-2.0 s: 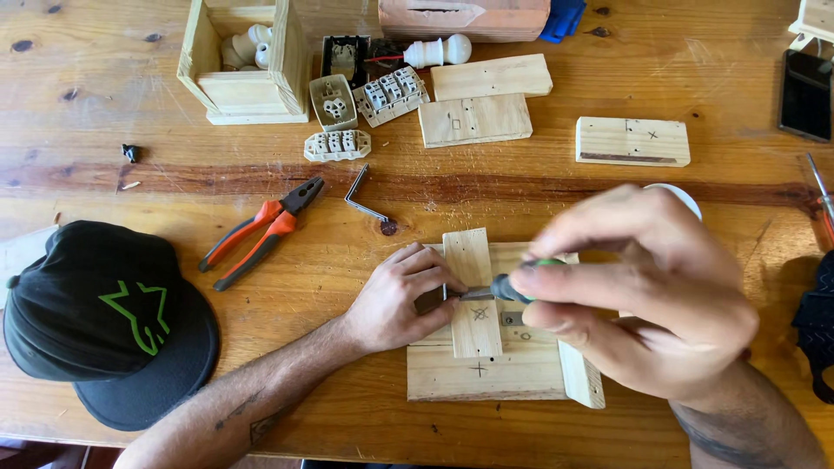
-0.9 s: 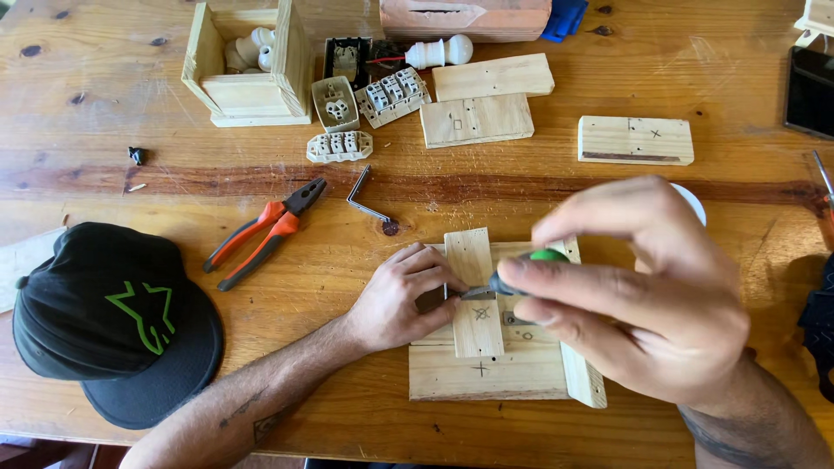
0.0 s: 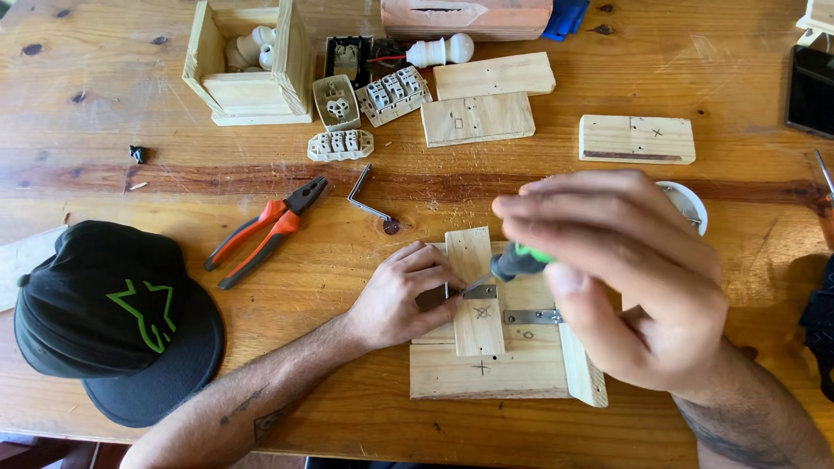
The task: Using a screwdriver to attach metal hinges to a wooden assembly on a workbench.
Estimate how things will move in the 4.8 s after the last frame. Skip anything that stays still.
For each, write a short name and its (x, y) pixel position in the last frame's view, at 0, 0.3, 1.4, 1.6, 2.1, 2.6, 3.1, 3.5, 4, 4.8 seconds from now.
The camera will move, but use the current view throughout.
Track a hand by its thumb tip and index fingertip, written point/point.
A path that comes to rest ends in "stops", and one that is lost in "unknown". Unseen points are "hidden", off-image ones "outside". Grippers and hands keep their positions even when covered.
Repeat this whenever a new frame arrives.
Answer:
green and black screwdriver: (509, 264) (508, 279) (671, 303) (605, 282) (613, 271) (695, 191) (691, 191) (696, 194) (693, 201) (645, 203)
metal angle bracket: (464, 292) (464, 292) (459, 293) (454, 292) (455, 291) (397, 233) (336, 211) (359, 201) stops
small plank with crossed circle mark: (474, 292) (474, 292) (474, 292) (474, 292) (474, 292) (474, 292) (474, 292) (474, 292) (476, 297) (615, 186)
left hand: (463, 298)/(462, 289) (464, 299)/(464, 289) (453, 306)/(462, 286) (456, 311)/(455, 282) (458, 304)/(458, 283) (407, 226)/(399, 217) (332, 196)/(316, 207) (350, 209)/(353, 201) (451, 292)/(512, 291) (603, 161)/(641, 156)
right hand: (560, 263)/(513, 228) (560, 295)/(500, 239) (480, 288)/(499, 279) (468, 300)/(482, 290) (477, 272)/(479, 274) (674, 209)/(675, 205) (655, 203)/(661, 205) (660, 199)/(664, 197) (646, 203)/(651, 193) (576, 231)/(628, 158)

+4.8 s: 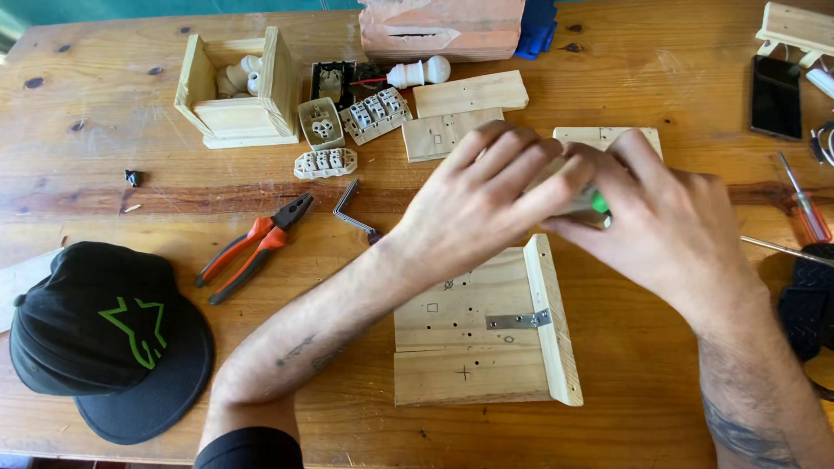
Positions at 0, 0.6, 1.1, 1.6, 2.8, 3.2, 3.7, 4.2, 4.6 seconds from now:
green and black screwdriver: (602, 203) (671, 129) (661, 110) (637, 119) (576, 249) (523, 240) (506, 239) (487, 245) (476, 236)
small plank with crossed circle mark: (573, 189) (621, 138) (616, 121) (601, 134) stops
wooden base with bracketed side panel: (486, 326) (484, 332) (476, 325) (482, 320) (472, 317) (475, 317) stops
left hand: (551, 164)/(580, 158) (542, 306)/(585, 306) (528, 263)/(531, 264) (478, 262)/(476, 238) (467, 286)/(463, 285) (463, 303)/(479, 294) (460, 302)/(477, 286) (460, 301)/(461, 296) (461, 299)/(477, 290)
right hand: (542, 233)/(583, 162) (634, 171)/(641, 122) (633, 151)/(631, 104) (619, 159)/(614, 120) (615, 218)/(596, 250) (565, 216)/(550, 250) (489, 248)/(480, 255) (463, 263)/(479, 217) (482, 248)/(459, 214)

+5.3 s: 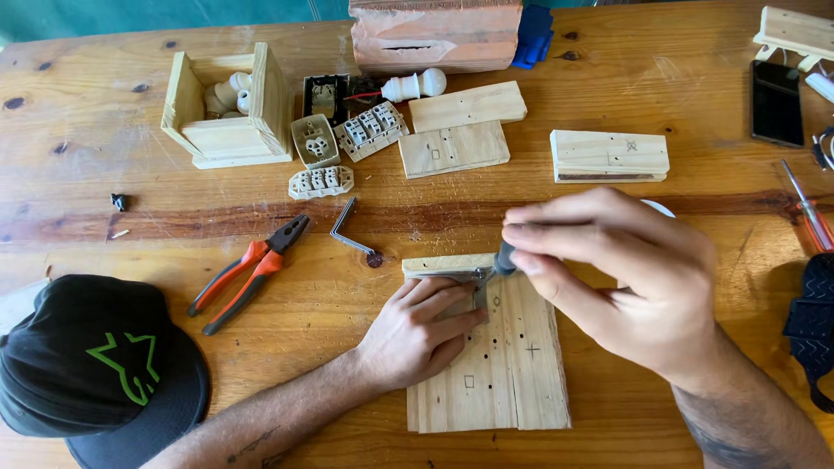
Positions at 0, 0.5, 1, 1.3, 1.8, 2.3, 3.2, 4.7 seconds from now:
green and black screwdriver: (507, 258) (495, 275) (492, 293) (494, 274) (496, 276) (498, 261) (492, 275) (539, 318)
right hand: (518, 256)/(516, 241) (513, 287)/(477, 248) (489, 311)/(481, 268) (485, 325)/(475, 282) (526, 283)/(472, 254) (489, 288)/(475, 263) (485, 284)/(484, 252) (481, 306)/(496, 296)

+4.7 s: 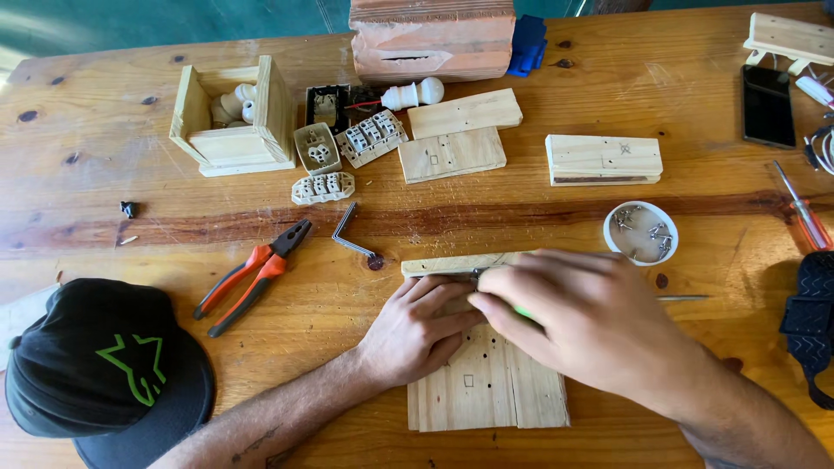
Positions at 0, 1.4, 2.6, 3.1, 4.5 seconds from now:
green and black screwdriver: (534, 313) (654, 203) (526, 298) (520, 290) (518, 296)
right hand: (478, 302)/(492, 292) (630, 208)/(625, 196) (585, 263)/(579, 310) (531, 282)/(513, 295) (533, 305)/(521, 273)

